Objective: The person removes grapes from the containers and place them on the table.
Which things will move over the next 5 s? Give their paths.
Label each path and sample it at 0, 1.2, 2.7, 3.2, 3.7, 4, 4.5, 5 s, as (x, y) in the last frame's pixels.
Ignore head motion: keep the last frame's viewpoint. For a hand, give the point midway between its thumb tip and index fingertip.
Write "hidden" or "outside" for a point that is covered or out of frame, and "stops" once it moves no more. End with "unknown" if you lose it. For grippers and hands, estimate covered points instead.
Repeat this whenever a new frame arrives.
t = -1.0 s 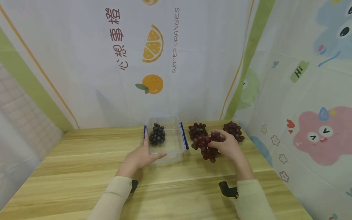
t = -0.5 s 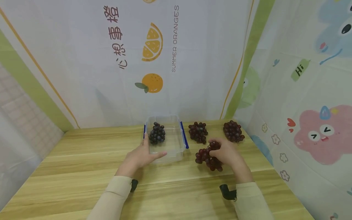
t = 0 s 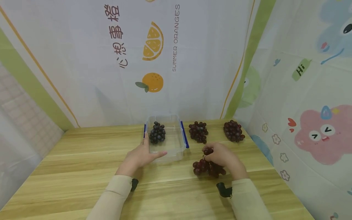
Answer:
large red grape bunch: (208, 166) (199, 167) (203, 169) stops
right hand: (202, 155) (186, 168) (190, 144) (183, 131) (163, 128) (156, 130) (151, 136) (152, 140)

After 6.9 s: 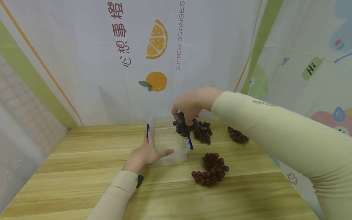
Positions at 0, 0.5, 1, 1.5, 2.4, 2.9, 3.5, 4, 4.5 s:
black grape bunch: (185, 125) (186, 118) (202, 126) (223, 136) (247, 153) (250, 158) (250, 161) (251, 164) (250, 164)
right hand: (183, 123) (189, 117) (203, 128) (221, 137) (245, 153) (250, 159) (252, 162) (243, 160) (240, 164)

